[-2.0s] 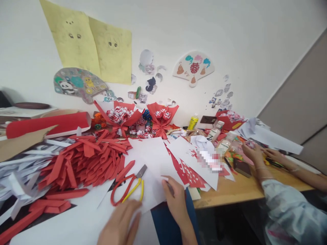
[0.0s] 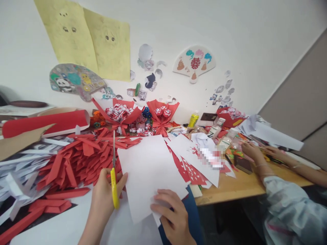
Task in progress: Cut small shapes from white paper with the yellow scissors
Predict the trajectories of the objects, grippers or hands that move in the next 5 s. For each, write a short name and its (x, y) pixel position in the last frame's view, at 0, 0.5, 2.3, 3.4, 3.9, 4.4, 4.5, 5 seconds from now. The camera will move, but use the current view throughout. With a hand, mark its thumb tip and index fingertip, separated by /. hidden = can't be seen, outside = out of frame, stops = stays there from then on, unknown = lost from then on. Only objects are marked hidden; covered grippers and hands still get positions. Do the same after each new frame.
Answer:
scissors with yellow and red handles: (113, 170) (116, 178) (138, 145) (141, 149) stops
white paper sheet with notched corner: (151, 176) (146, 178) (182, 116) (178, 114) (174, 113) stops
left hand: (128, 173)/(116, 178) (123, 180)/(110, 183) (141, 151)/(137, 145) (143, 153)/(141, 147) (144, 159)/(142, 148) (145, 158)/(143, 149) (146, 157)/(143, 148) (146, 154)/(141, 148)
right hand: (166, 210)/(151, 207) (175, 198)/(176, 187) (182, 143)/(184, 142) (178, 144)/(181, 144) (177, 144)/(180, 148) (176, 144)/(179, 151) stops

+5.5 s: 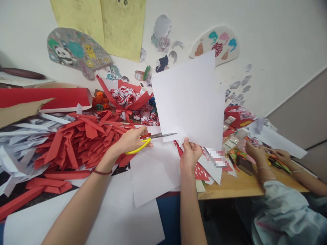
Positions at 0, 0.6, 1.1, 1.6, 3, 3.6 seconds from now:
scissors with yellow and red handles: (150, 138) (150, 139) (148, 136) (152, 135) (159, 138) (160, 138)
white paper sheet with notched corner: (189, 102) (185, 104) (195, 111) (205, 119) (209, 118) (203, 131)
left hand: (152, 144)/(146, 136) (152, 146)/(144, 138) (151, 139)/(143, 136) (156, 146)/(151, 133) (163, 144)/(156, 139) (163, 144)/(155, 139)
right hand: (187, 137)/(190, 148) (187, 137)/(191, 151) (179, 137)/(181, 138) (185, 136)/(191, 133) (176, 138)/(167, 139) (177, 139)/(167, 140)

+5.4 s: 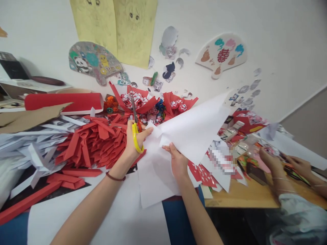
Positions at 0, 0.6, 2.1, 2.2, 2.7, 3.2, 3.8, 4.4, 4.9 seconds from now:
white paper sheet with notched corner: (192, 129) (170, 126) (163, 158) stops
small white paper piece: (165, 141) hidden (175, 128) (175, 129) (179, 130) (174, 131) (176, 134) (166, 134) (165, 135)
right hand: (171, 143)/(166, 146) (169, 148)/(168, 155) (178, 132)/(178, 136) (178, 132)/(178, 135) (180, 132)/(177, 137) (175, 134)/(172, 137) (175, 133)/(173, 138) (167, 137)/(165, 140) (164, 140)/(163, 144)

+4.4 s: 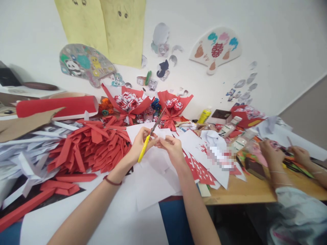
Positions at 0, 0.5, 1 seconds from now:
right hand: (160, 138)/(159, 140) (157, 140)/(158, 144) (166, 135)/(167, 136)

